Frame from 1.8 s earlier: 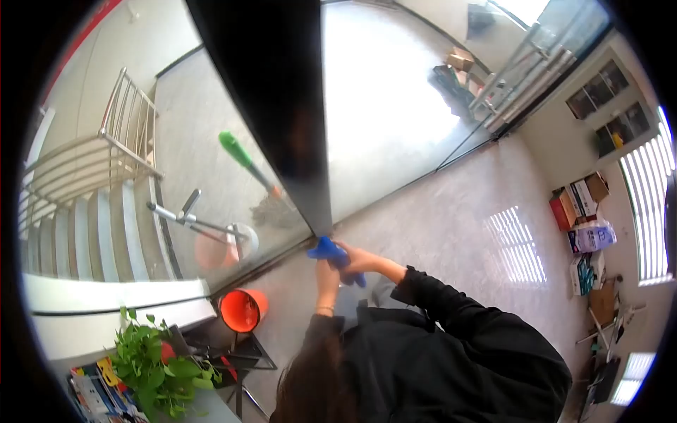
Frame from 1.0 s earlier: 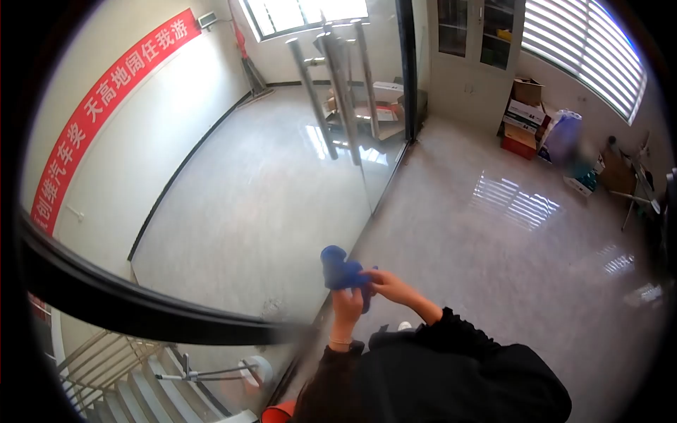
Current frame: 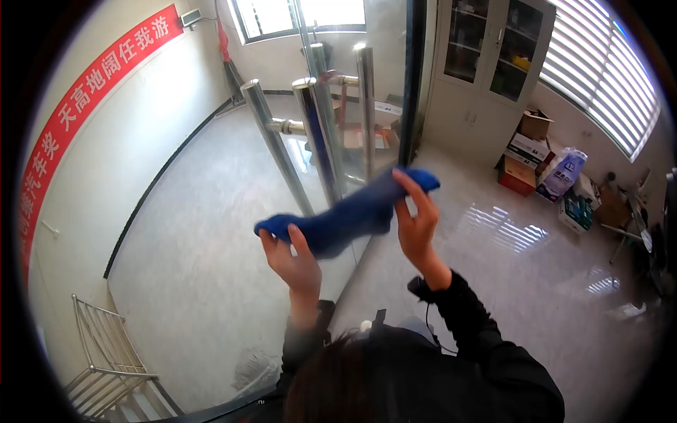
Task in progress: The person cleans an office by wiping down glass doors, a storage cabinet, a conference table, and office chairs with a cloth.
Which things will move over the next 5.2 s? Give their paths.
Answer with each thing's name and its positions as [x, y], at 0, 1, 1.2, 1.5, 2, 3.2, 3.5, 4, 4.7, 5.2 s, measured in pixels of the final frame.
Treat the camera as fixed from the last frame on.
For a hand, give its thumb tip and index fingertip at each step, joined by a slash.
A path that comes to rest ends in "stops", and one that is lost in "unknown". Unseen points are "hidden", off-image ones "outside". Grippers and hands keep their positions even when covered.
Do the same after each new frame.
blue cleaning cloth: [347, 217] [323, 161] [325, 164] [319, 172] [341, 225] [395, 120] [372, 60] [362, 129] [367, 142] [373, 177]
left hand: [289, 227]/[292, 228] [339, 175]/[322, 169] [339, 176]/[326, 169] [339, 187]/[329, 182] [354, 231]/[343, 227] [390, 149]/[367, 138] [381, 79]/[360, 77] [367, 144]/[354, 138] [373, 142]/[358, 136] [389, 186]/[376, 181]
right hand: [397, 199]/[395, 174] [313, 178]/[312, 146] [322, 170]/[320, 135] [319, 170]/[317, 139] [341, 230]/[340, 211] [404, 113]/[414, 81] [372, 52]/[365, 36] [362, 125]/[358, 102] [361, 136]/[359, 119] [373, 169]/[374, 156]

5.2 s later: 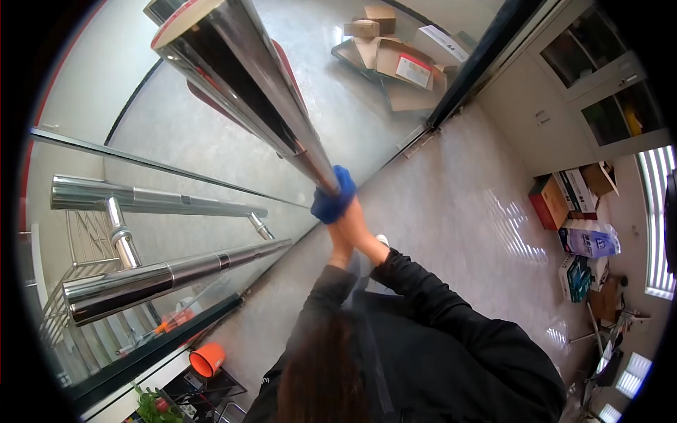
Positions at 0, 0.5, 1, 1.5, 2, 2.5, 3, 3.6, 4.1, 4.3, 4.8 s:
blue cleaning cloth: [333, 200] [326, 203] [368, 217] [469, 246] [565, 255] [613, 237] [633, 224] [640, 180] [634, 155] [630, 142] [626, 106]
left hand: [356, 212]/[342, 196] [348, 211]/[337, 200] [374, 239]/[369, 219] [470, 214]/[467, 213] [588, 230]/[587, 225] [620, 217]/[618, 217] [635, 218]/[634, 220] [641, 175]/[640, 172] [624, 154]/[625, 149] [621, 130]/[621, 127] [624, 98]/[624, 95]
right hand: [330, 198]/[342, 175] [332, 203]/[340, 179] [376, 223]/[375, 209] [473, 276]/[475, 268] [536, 297]/[538, 291] [607, 269]/[610, 265] [637, 222]/[639, 221] [640, 180]/[641, 178] [642, 156]/[642, 155] [636, 149]/[637, 147] [633, 124]/[632, 125]

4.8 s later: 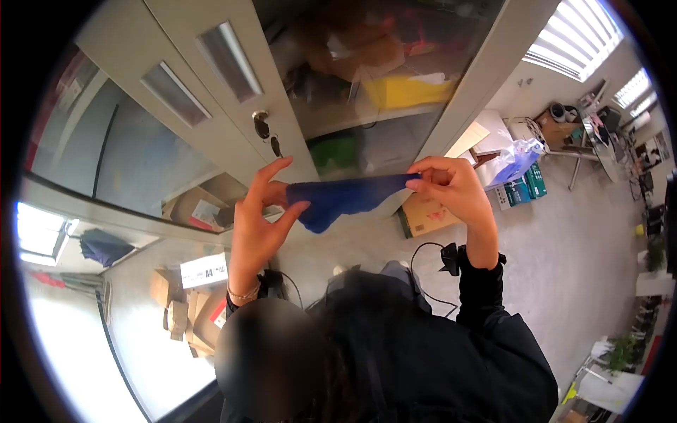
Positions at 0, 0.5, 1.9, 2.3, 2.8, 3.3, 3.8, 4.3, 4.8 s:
blue cleaning cloth: [344, 197] [342, 43] hidden hidden [483, 98] [544, 19] [456, 124] [486, 54] outside
left hand: [308, 203]/[297, 187] [269, 55]/[246, 42] unknown
right hand: [413, 184]/[413, 178] [386, 38]/[416, 1] unknown

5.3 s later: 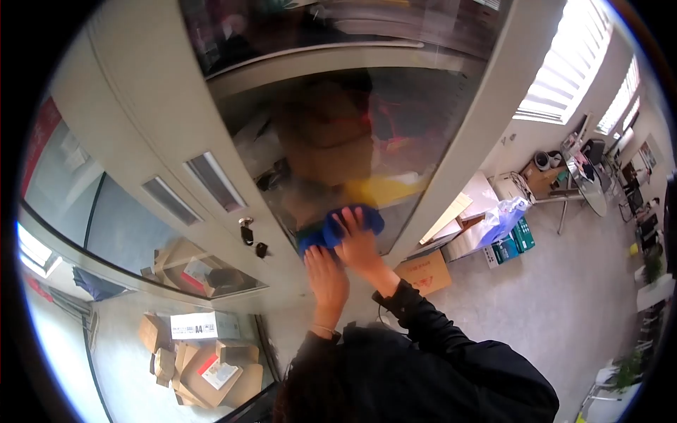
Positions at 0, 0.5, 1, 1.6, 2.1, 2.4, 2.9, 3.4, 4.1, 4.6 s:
blue cleaning cloth: [338, 228] [396, 147] [353, 248] [306, 245] [355, 265] [392, 263] [360, 313] [268, 349] [111, 214] hidden
left hand: [336, 261]/[323, 245] [361, 179]/[361, 160] [336, 267]/[339, 260] [310, 263]/[299, 251] [359, 286]/[355, 273] [391, 283]/[391, 277] [342, 325]/[348, 314] [262, 361]/[259, 354] [83, 219]/[75, 216] unknown
right hand: [331, 236]/[331, 214] [394, 147]/[413, 116] [360, 254]/[366, 235] [296, 258]/[286, 243] [356, 273]/[346, 267] [402, 270]/[386, 259] [365, 312]/[366, 298] [282, 342]/[286, 332] [149, 200]/[132, 147] unknown

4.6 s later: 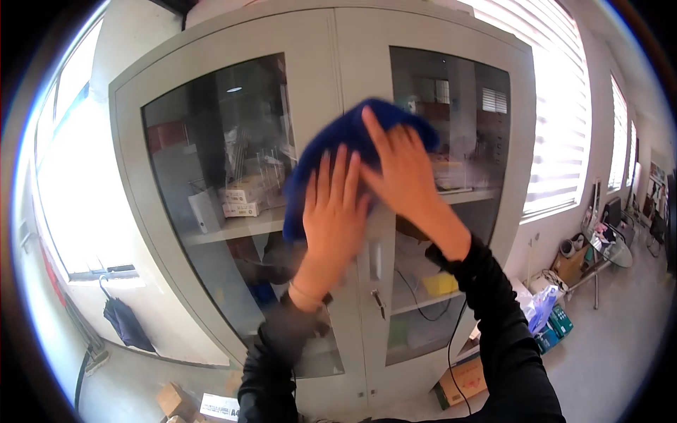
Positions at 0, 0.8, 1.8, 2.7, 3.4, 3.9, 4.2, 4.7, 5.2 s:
blue cleaning cloth: [349, 148] [125, 132] [263, 154] [211, 192] [289, 348] [272, 266] [296, 314] [303, 370] [209, 305]
left hand: [364, 198]/[353, 155] [143, 159]/[120, 144] [282, 184]/[266, 149] [214, 205]/[203, 173] [291, 360]/[281, 350] [271, 277]/[263, 253] [303, 322]/[291, 310] [306, 382]/[300, 373] [237, 317]/[221, 306]
right hand: [361, 162]/[367, 109] [127, 142]/[111, 114] [281, 153]/[270, 102] [214, 184]/[208, 147] [292, 355]/[284, 341] [286, 273]/[285, 248] [309, 322]/[301, 306] [318, 382]/[308, 370] [203, 320]/[195, 301]

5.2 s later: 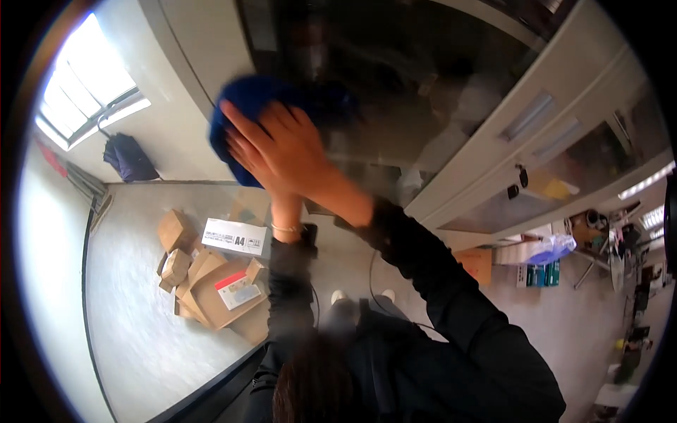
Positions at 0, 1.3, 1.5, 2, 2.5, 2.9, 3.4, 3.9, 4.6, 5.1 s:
blue cleaning cloth: [252, 114] [455, 238] [492, 243] [533, 312] [512, 404] [543, 413] [580, 399] [584, 402] [599, 390] [616, 381]
left hand: [298, 136]/[270, 115] [457, 255]/[448, 242] [485, 258]/[479, 245] [517, 324]/[527, 306] [507, 401]/[507, 399] [552, 409]/[549, 409] [584, 393]/[581, 394] [589, 394]/[589, 390] [601, 382]/[603, 381] [615, 382]/[614, 381]
right hand: [236, 145]/[226, 108] [455, 254]/[455, 242] [487, 257]/[492, 245] [534, 328]/[535, 325] [525, 404]/[525, 403] outside [578, 406]/[576, 404] [582, 411]/[579, 411] [600, 394]/[597, 394] [615, 383]/[614, 382]

